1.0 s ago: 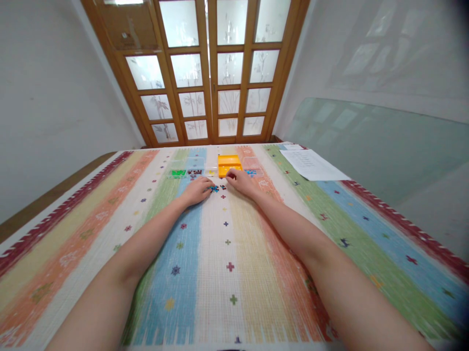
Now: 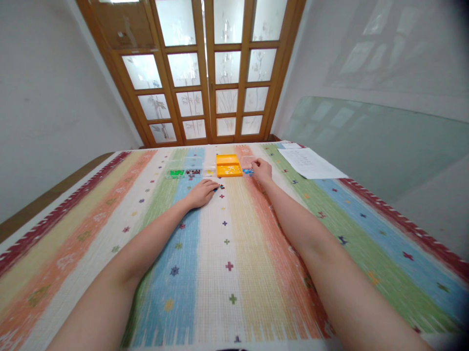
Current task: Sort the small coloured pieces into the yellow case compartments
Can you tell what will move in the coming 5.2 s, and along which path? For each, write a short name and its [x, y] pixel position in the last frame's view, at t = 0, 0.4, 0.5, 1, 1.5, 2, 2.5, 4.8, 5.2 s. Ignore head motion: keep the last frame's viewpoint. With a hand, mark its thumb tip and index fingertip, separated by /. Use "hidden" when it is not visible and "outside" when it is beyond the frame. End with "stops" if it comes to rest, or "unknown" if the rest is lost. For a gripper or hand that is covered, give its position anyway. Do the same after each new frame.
left hand: [215, 192]/[223, 188] [217, 192]/[225, 189] [217, 192]/[225, 189] [209, 186]/[215, 180] [192, 178]/[196, 172] [196, 181]/[199, 173] [204, 187]/[210, 187] unknown
right hand: [254, 164]/[251, 164] [250, 165]/[247, 165] [249, 165]/[246, 165] [246, 167]/[243, 167] [246, 167]/[242, 167] [221, 181]/[217, 180] [216, 188]/[214, 186] [214, 191]/[208, 191] [213, 192]/[208, 191]

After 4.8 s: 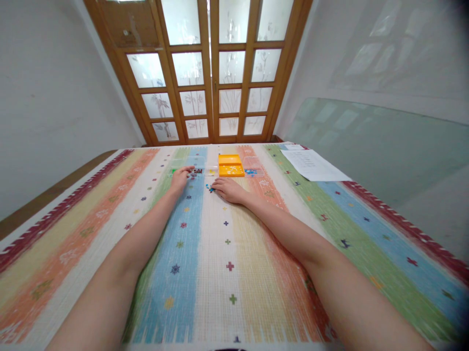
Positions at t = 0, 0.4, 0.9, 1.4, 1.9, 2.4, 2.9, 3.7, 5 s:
right hand: [216, 191]/[210, 191] [215, 191]/[209, 190] [215, 191]/[210, 190] [215, 191]/[210, 190] [216, 191]/[210, 190] [217, 191]/[210, 189] [221, 178]/[214, 177] [254, 165]/[251, 165] [228, 189]/[225, 189]

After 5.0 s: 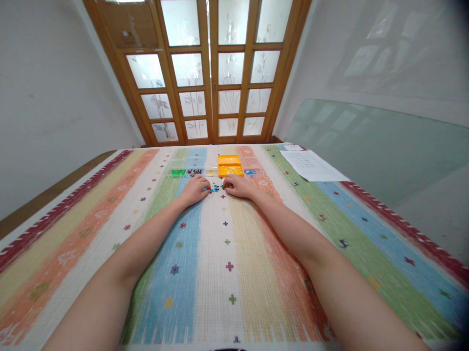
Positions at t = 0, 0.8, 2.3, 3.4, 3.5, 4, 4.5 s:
small green piece: [209, 188] [204, 179] [176, 170] [180, 171] hidden hidden hidden
small dark piece: [224, 186] [226, 180] [224, 180] [205, 168] [201, 168] hidden hidden
left hand: [209, 191]/[212, 191] [204, 180]/[204, 181] [176, 174]/[177, 168] [181, 174]/[182, 169] [183, 175]/[184, 170] [196, 182]/[200, 180] [201, 184]/[203, 185]
right hand: [228, 189]/[224, 189] [229, 184]/[226, 183] [227, 184]/[224, 184] [207, 172]/[203, 170] [204, 170]/[201, 169] [205, 171]/[201, 171] [209, 186]/[206, 186]

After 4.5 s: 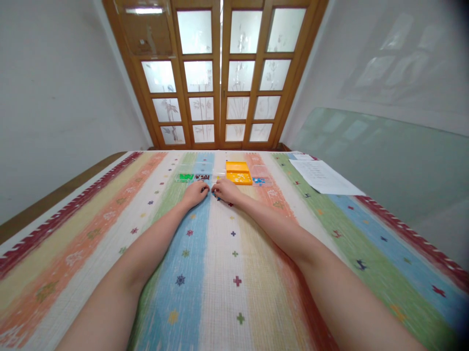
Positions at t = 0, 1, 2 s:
small blue piece: [213, 191] [252, 176] hidden
small dark piece: hidden [215, 197] [195, 173]
left hand: [207, 190]/[209, 191] [214, 197]/[216, 199] [194, 174]/[196, 174]
right hand: [215, 192]/[212, 192] [253, 178]/[250, 177] [234, 192]/[230, 192]

